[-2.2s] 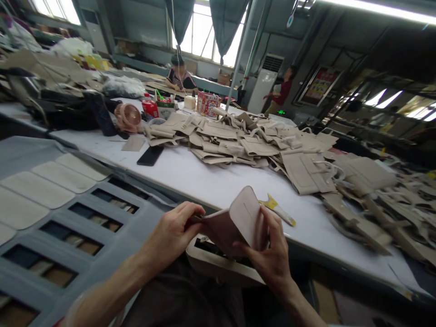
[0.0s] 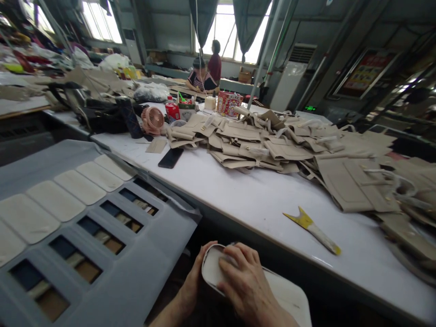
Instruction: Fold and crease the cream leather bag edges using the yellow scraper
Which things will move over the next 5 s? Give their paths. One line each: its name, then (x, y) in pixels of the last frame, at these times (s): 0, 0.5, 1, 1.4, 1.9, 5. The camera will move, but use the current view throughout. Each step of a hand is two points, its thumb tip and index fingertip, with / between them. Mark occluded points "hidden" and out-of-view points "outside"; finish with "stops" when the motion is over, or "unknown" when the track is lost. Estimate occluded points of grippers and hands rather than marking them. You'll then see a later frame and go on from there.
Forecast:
left hand: (204, 249)/(215, 244) (203, 249)/(215, 246) (203, 251)/(215, 248) (203, 251)/(215, 249) (204, 250)/(217, 247) (296, 320)/outside
right hand: (223, 281)/(217, 268) (220, 278)/(212, 260) (218, 278)/(213, 259) (218, 278)/(212, 259) (220, 278)/(212, 260) (317, 291)/(295, 297)

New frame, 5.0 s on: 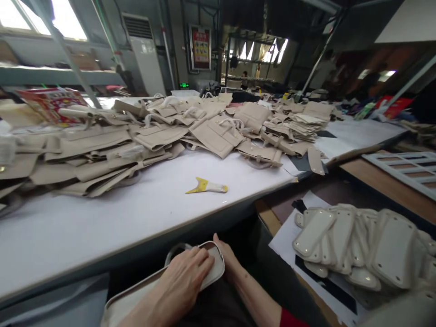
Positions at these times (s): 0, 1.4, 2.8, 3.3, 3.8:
cream leather bag: (165, 291) (172, 286) (168, 289) (162, 285) (167, 294)
cream oval base insert: (165, 291) (173, 286) (167, 288) (163, 284) (166, 290)
left hand: (203, 275)/(211, 274) (206, 244)/(216, 249) (163, 268)/(174, 251) (186, 260)/(199, 245) (188, 275)/(198, 253)
right hand: (217, 232)/(212, 248) (211, 251)/(208, 250) (206, 231)/(196, 242) unknown

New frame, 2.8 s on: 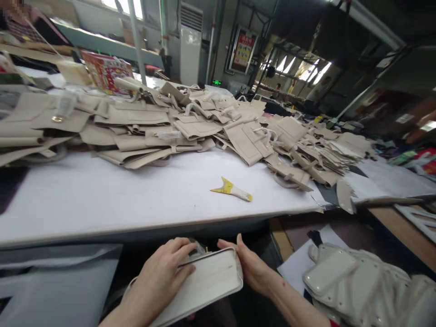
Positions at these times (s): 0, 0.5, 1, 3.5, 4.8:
cream leather bag: (189, 286) (188, 281) (183, 290) (178, 291) (183, 297)
cream oval base insert: (191, 286) (189, 281) (187, 287) (177, 297) (183, 300)
left hand: (189, 264)/(199, 249) (212, 263)/(225, 250) (209, 278)/(221, 258) (151, 288)/(151, 286) (219, 291)/(213, 304)

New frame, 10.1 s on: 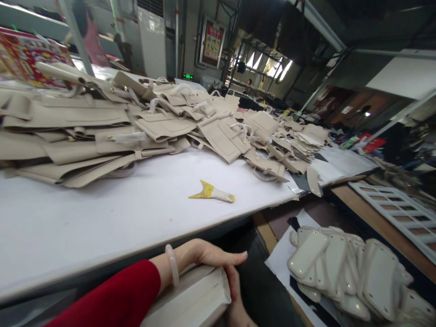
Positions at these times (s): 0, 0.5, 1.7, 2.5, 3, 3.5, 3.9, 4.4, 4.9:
cream leather bag: (189, 301) (185, 308) (188, 309) (183, 312) (196, 314) (187, 321) (182, 322) (187, 312) (188, 316)
cream oval base insert: (191, 304) (186, 313) (191, 313) (186, 316) (200, 316) (191, 325) (185, 325) (190, 315) (191, 319)
yellow scraper: (213, 193) (216, 193) outside (256, 310) (250, 292) (244, 277) (240, 267) (232, 252) (232, 258)
left hand: (246, 259)/(251, 278) (225, 300)/(241, 296) (227, 300)/(242, 284) (218, 264)/(218, 258) (222, 269)/(223, 276) (222, 272)/(217, 287) (219, 271)/(214, 259) (215, 270)/(218, 242) (219, 268)/(228, 255)

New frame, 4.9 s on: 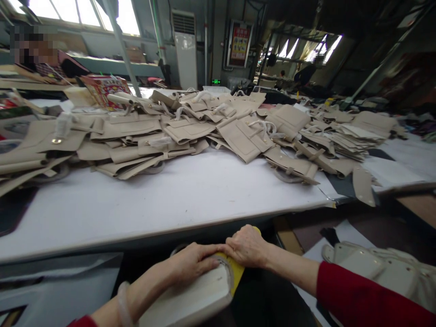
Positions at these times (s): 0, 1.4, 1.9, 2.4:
cream leather bag: (185, 294) (167, 299) hidden hidden
cream oval base insert: (187, 298) (164, 307) hidden hidden
yellow scraper: (238, 257) (124, 269) (116, 275) (122, 277)
left hand: (219, 261)/(230, 252) (154, 269)/(158, 266) unknown
right hand: (221, 246)/(235, 250) (93, 277)/(126, 264) (78, 309)/(114, 277) (85, 303)/(117, 279)

